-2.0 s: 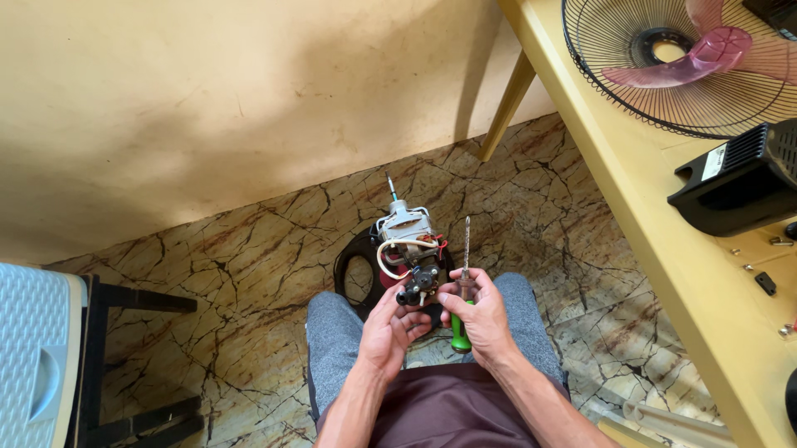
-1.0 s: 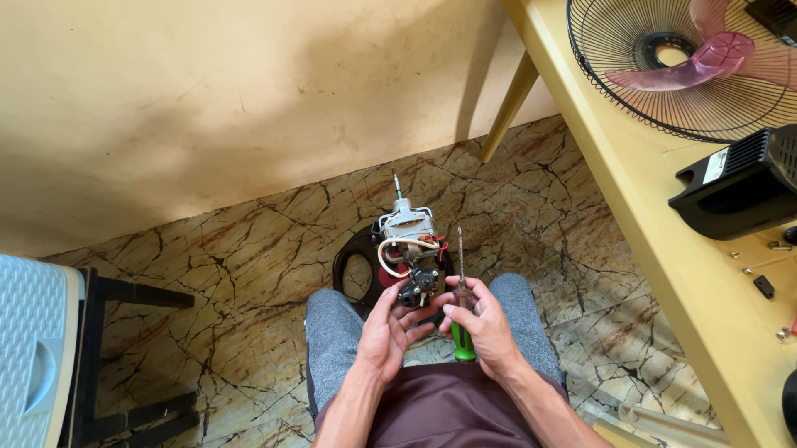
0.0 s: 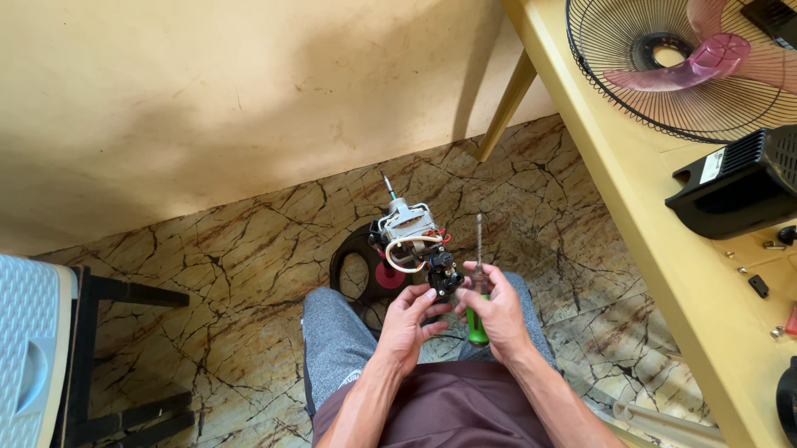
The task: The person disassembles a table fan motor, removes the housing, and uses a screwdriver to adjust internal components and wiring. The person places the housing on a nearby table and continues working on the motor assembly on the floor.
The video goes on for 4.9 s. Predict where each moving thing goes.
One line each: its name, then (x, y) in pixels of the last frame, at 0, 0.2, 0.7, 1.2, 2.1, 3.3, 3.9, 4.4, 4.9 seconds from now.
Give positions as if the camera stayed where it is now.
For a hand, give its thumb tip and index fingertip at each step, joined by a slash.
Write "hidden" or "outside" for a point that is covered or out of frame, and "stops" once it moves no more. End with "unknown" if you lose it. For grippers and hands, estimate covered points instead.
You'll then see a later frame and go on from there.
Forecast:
green-handled screwdriver: (478, 289) (474, 293) (477, 288) (480, 290) (483, 317) (523, 343) (509, 335) (506, 327) (547, 324)
left hand: (431, 291)/(433, 287) (434, 292)/(435, 290) (441, 282)/(446, 284) (438, 279)/(436, 273) (431, 276)/(450, 269) (443, 249)/(455, 263) (442, 250)/(459, 252) (445, 250)/(453, 259) (429, 255)/(447, 255)
right hand: (460, 290)/(465, 266) (453, 297)/(458, 276) (465, 282)/(466, 276) (472, 291)/(467, 270) (482, 311)/(470, 301) (527, 368)/(532, 330) (509, 352)/(512, 322) (504, 342)/(507, 317) (559, 345)/(552, 322)

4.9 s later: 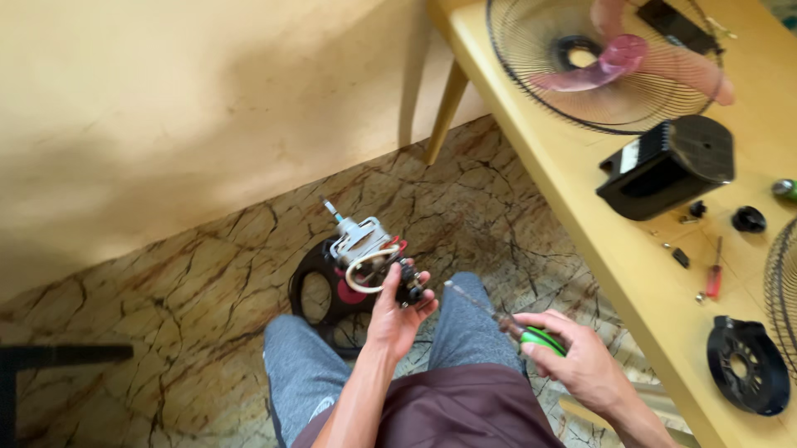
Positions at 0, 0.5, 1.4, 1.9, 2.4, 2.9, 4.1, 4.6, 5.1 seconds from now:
fan motor assembly on its stand: (371, 254) (383, 260) stops
green-handled screwdriver: (512, 326) (610, 289) (677, 278) (713, 270) stops
small red screwdriver: (715, 271) (715, 271) (715, 271) hidden hidden hidden (738, 252) (649, 270) (524, 294)
left hand: (392, 271)/(410, 268) (390, 287)/(386, 278) (475, 303)/(481, 300) (478, 309)/(485, 310) (476, 305)/(484, 305) (475, 307)/(484, 308) (463, 301)/(476, 303) (459, 297)/(467, 297) (443, 312)/(450, 319)
right hand: (525, 346)/(517, 323) (599, 296)/(604, 286) (659, 281)/(683, 283) (685, 273)/(715, 277) (711, 274)/(711, 278) (700, 266)/(701, 275) (706, 270)/(717, 258) (644, 275)/(647, 266) (541, 294)/(528, 287)

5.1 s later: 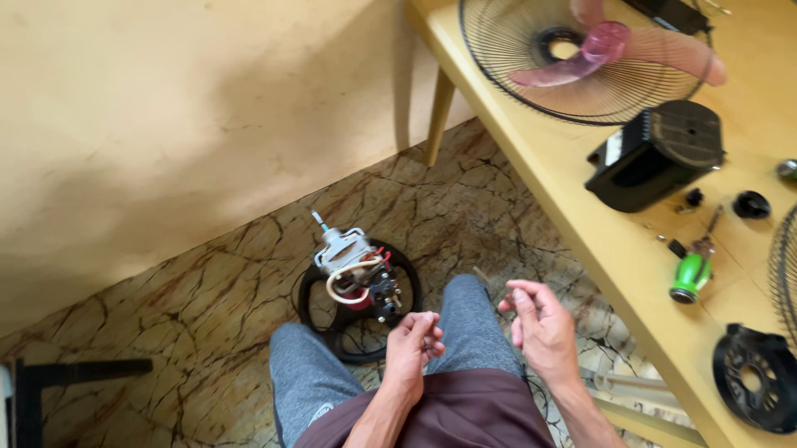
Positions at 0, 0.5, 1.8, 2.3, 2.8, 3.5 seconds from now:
small red screwdriver: (503, 294) (456, 333) (408, 328) (413, 327) (412, 321) (390, 304)
left hand: (425, 315)/(433, 322) (363, 313)/(381, 295) (372, 287)/(389, 282) (380, 285)/(397, 282) (378, 286)/(398, 293) (376, 286)/(399, 292)
right hand: (518, 294)/(506, 287) (448, 334)/(443, 325) (395, 328)/(395, 318) (400, 323)/(406, 317) (400, 322)/(414, 324) (395, 301)/(395, 292)

